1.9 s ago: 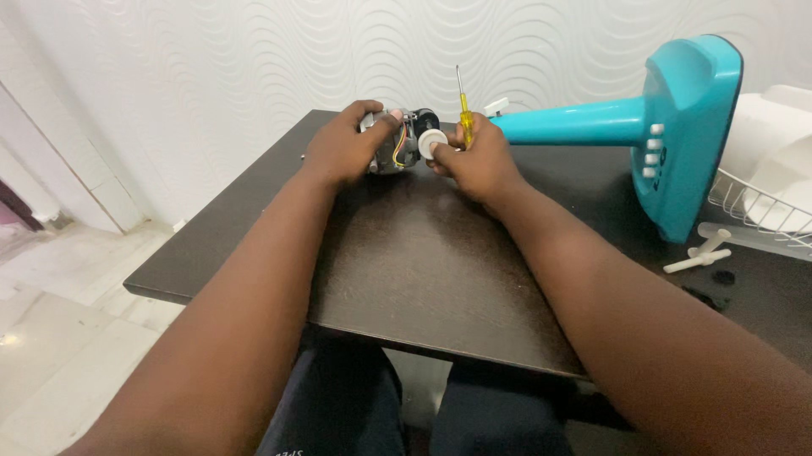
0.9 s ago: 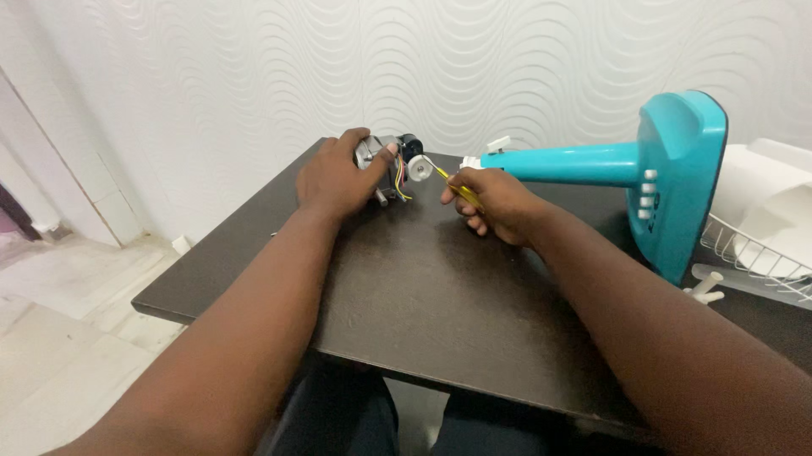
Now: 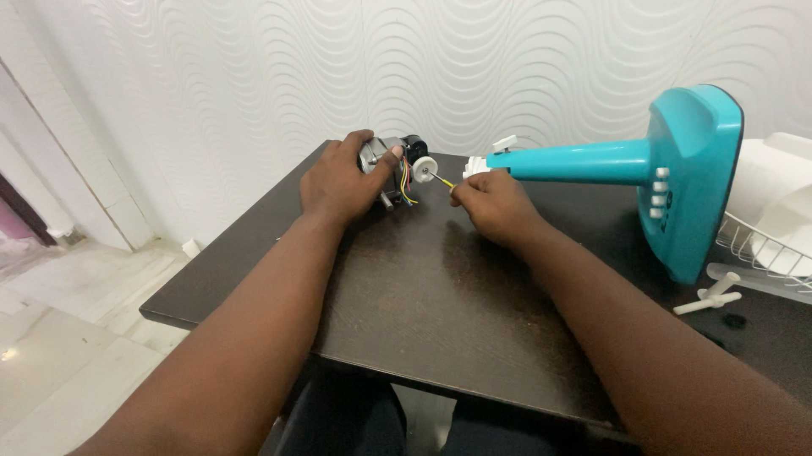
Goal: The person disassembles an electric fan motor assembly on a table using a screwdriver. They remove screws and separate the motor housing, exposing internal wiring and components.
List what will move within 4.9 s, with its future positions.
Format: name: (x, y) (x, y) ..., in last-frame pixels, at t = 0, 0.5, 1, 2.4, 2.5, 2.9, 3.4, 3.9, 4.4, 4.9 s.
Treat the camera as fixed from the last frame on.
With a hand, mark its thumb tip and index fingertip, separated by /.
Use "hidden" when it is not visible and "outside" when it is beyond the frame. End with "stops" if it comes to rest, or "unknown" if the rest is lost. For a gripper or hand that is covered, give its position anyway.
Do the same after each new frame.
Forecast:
grey metal fan motor with black gearbox: (390, 163) (394, 164) (395, 165) (397, 166) (397, 167) (397, 169) (398, 169) (399, 169) (414, 173) (414, 174)
yellow screwdriver: (449, 185) (448, 184) (448, 179) (446, 176) (452, 179) (451, 183) (451, 184) (458, 192) (472, 178) (474, 173)
white plastic crank disc with link: (424, 168) (428, 169) (429, 166) (431, 170) (432, 171) (431, 172) (432, 174) (433, 173) (449, 176) (449, 180)
left hand: (399, 152)/(367, 135) (401, 152)/(367, 137) (400, 145)/(370, 144) (406, 153)/(369, 142) (406, 154)/(369, 143) (407, 156)/(370, 142) (408, 157)/(371, 144) (408, 157)/(372, 141) (425, 162)/(393, 144) (426, 162)/(393, 144)
right hand: (457, 191)/(456, 203) (455, 190)/(456, 204) (449, 173)/(456, 198) (453, 175)/(465, 150) (464, 177)/(468, 155) (463, 181)/(463, 160) (463, 185)/(463, 157) (465, 203)/(456, 152) (446, 187)/(464, 193) (451, 187)/(464, 188)

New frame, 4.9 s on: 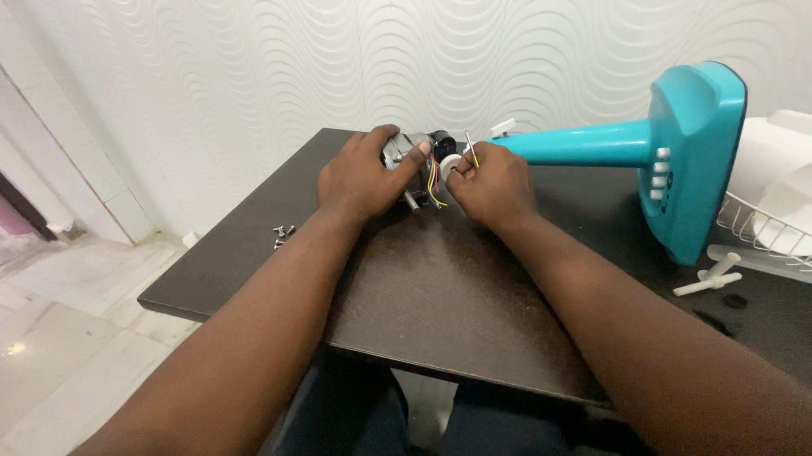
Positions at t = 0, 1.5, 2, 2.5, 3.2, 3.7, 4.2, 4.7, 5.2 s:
white plastic crank disc with link: (449, 166) (447, 167) (446, 166) (441, 170) (437, 177) (438, 172) (436, 175) stops
small silver screw: hidden hidden hidden hidden hidden hidden (437, 188) (414, 214) (413, 228)
left hand: (426, 148)/(392, 131) (425, 148)/(392, 132) (420, 148)/(381, 136) (400, 137)/(377, 137) (395, 168)/(391, 142) (434, 190)/(425, 177) (430, 195)/(425, 190) (408, 226)/(409, 216) (408, 234)/(406, 223)
right hand: (451, 174)/(465, 175) (451, 175)/(459, 173) (453, 173)/(466, 172) (447, 174)/(458, 178) (443, 181)/(453, 186) (439, 181)/(450, 187) stops

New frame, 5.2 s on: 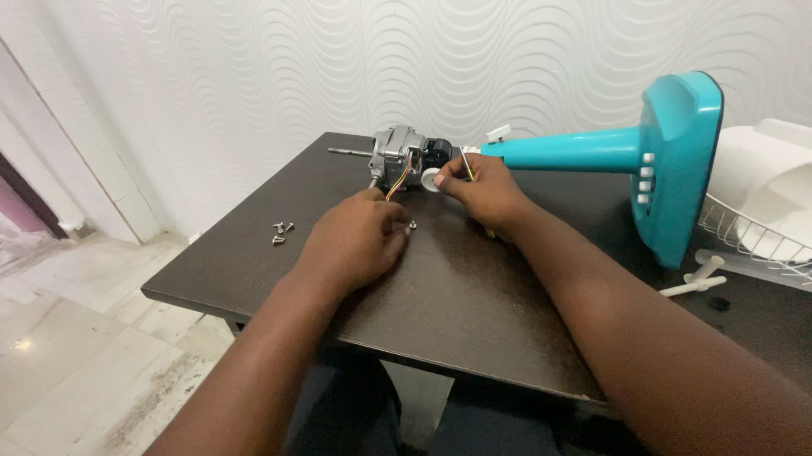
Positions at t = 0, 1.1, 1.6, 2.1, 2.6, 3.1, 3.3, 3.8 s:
small silver screw: (412, 225) (352, 217) hidden hidden hidden (289, 229) stops
left hand: (407, 232)/(405, 222) (370, 235)/(356, 247) (366, 228)/(350, 241) (328, 244)/(316, 247) (326, 239)/(317, 249) (410, 237)/(394, 240) (419, 236)/(401, 240) (420, 232)/(402, 232)

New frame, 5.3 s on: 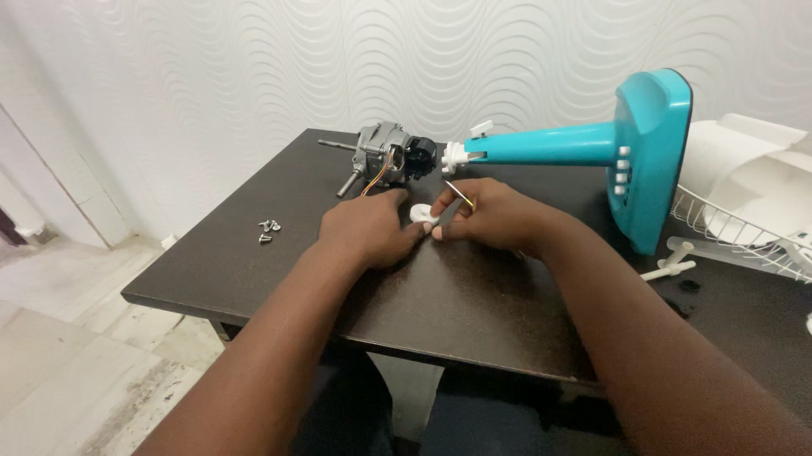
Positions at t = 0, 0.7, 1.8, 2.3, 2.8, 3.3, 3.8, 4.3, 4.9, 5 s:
yellow screwdriver: (466, 199) (484, 200) (606, 257) (637, 278) (670, 284) (670, 283) (609, 270) (532, 227) (453, 185) (455, 177)
white plastic crank disc with link: (422, 215) (447, 214) (583, 255) (622, 271) (657, 280) (663, 281) (655, 281) stops
left hand: (428, 226)/(406, 200) (427, 232)/(419, 205) (581, 267)/(563, 247) (601, 284)/(600, 251) (599, 284)/(593, 258) (599, 282)/(595, 258) (568, 259)/(557, 252) (466, 223)/(457, 221) (406, 189)/(384, 188) (400, 193)/(385, 194)
right hand: (442, 237)/(444, 223) (446, 237)/(452, 214) (586, 270)/(582, 257) (610, 293)/(623, 280) (634, 303)/(656, 286) (631, 307)/(670, 294) (620, 291)/(621, 286) (546, 252)/(539, 235) (450, 201)/(458, 206) (453, 197)/(463, 206)

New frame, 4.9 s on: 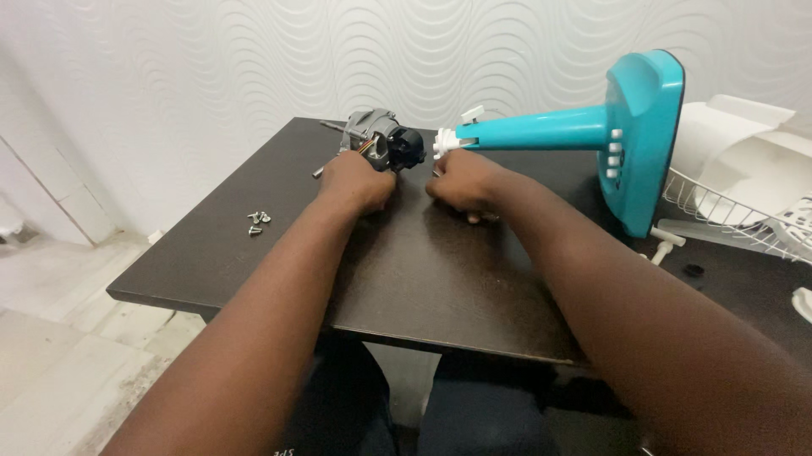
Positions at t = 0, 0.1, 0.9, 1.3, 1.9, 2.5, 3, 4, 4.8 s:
yellow screwdriver: (436, 174) (439, 165) (436, 149) (432, 137) (426, 139) (421, 152) (416, 149) (407, 146) (407, 146)
left hand: (389, 179)/(366, 178) (383, 183)/(367, 184) (345, 114)/(332, 122) (364, 109)/(342, 123) (370, 108)/(340, 137) stops
right hand: (433, 190)/(442, 195) (436, 186)/(447, 195) (431, 160)/(440, 175) (420, 132)/(417, 129) (413, 147)/(410, 109) (416, 157)/(416, 150) (419, 150)/(417, 150) (417, 148)/(433, 174) (416, 139)/(420, 151)

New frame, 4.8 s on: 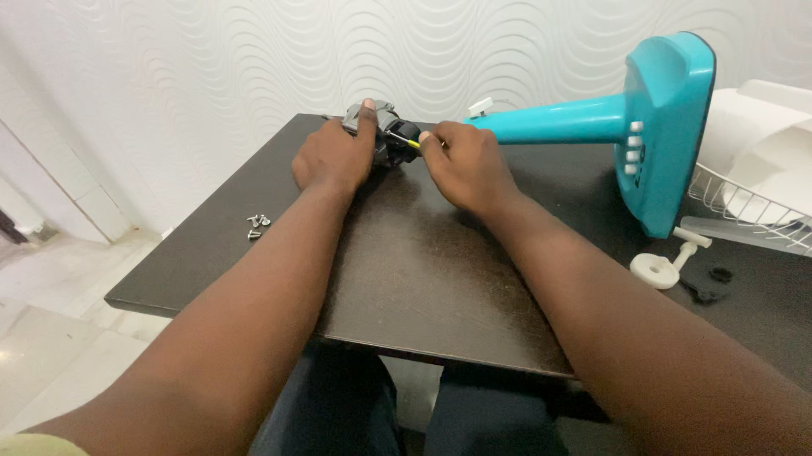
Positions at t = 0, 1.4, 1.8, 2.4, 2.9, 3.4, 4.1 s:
yellow screwdriver: (412, 143) (419, 149) (416, 146) (424, 147) (425, 145) (427, 150) (445, 128)
left hand: (370, 104)/(346, 139) (352, 113)/(341, 136) (352, 114)/(341, 136) (351, 113)/(340, 136) (352, 114)/(341, 137) (356, 115)/(342, 139) (361, 117)/(344, 141)
right hand: (422, 135)/(427, 147) (422, 157)/(427, 150) (429, 143)/(428, 142) (426, 152)/(429, 115) (427, 153)/(432, 97) (425, 156)/(426, 109) (436, 151)/(439, 133)

